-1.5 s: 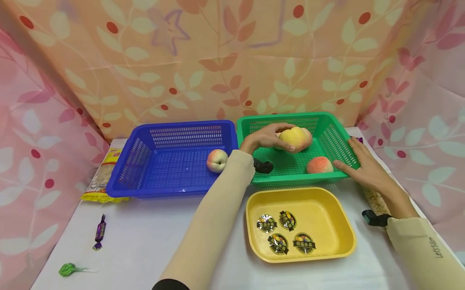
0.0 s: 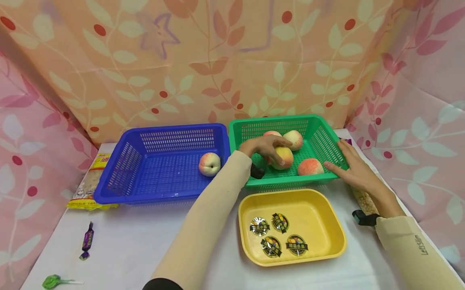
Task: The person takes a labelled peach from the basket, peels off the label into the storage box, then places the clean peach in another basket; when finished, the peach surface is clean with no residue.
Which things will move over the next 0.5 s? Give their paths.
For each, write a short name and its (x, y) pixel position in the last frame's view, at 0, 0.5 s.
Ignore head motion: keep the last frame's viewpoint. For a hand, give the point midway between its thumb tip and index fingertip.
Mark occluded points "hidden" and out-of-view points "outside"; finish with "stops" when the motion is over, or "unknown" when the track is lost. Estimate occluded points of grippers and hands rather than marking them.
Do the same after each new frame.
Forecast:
left hand: (288, 154) (283, 141)

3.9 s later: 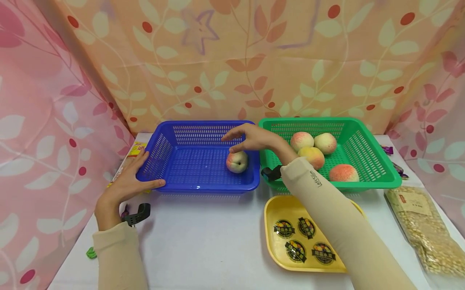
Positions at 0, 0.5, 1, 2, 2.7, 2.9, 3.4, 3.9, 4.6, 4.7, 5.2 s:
pale cream and pink peach: (237, 161) (237, 161) (236, 162) (236, 164) (227, 158) (227, 158) (229, 188) (237, 230) (237, 231) (238, 230) (242, 232)
right hand: (225, 147) (226, 152) (228, 157) (232, 162) (224, 155) (225, 155) (226, 186) (233, 229) (234, 224) (234, 223) (239, 224)

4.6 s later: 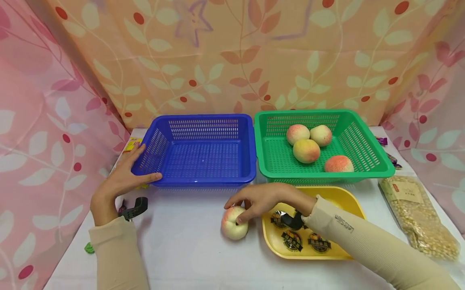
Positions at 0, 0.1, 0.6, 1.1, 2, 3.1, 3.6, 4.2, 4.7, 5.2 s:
pale cream and pink peach: (235, 223) (235, 223) (239, 224) (233, 220) (243, 226) (238, 221) (238, 219) (240, 220) (239, 217) (237, 212)
left hand: (149, 159) (149, 157) (175, 156) unknown
right hand: (231, 217) (232, 216) (236, 217) (228, 211) (241, 224) (239, 219) (249, 214) (264, 211) (265, 209) (259, 208)

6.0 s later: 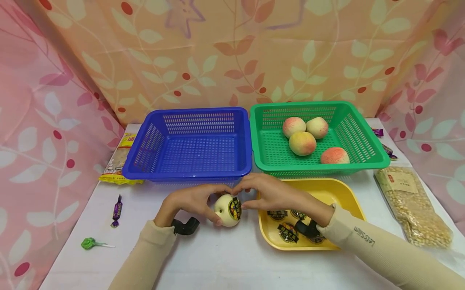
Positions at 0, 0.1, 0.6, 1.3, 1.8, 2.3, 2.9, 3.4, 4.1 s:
round black and gold sticker label: (235, 209) (234, 210) (239, 212) (238, 215) (239, 212) (271, 201) (315, 199) (320, 204) (320, 208)
right hand: (236, 203) (234, 204) (236, 203) (233, 208) (241, 207) (271, 193) (312, 192) (319, 203) (320, 209)

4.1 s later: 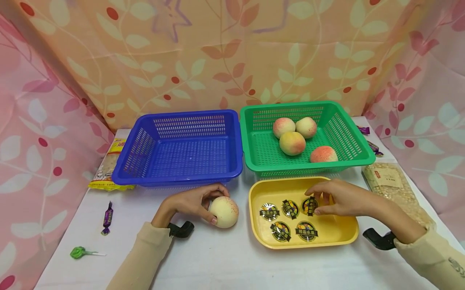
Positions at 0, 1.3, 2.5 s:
pale cream and pink peach: (224, 212) (233, 207) (274, 126)
left hand: (222, 212) (233, 205) (277, 124)
right hand: (310, 207) (357, 145) (349, 141)

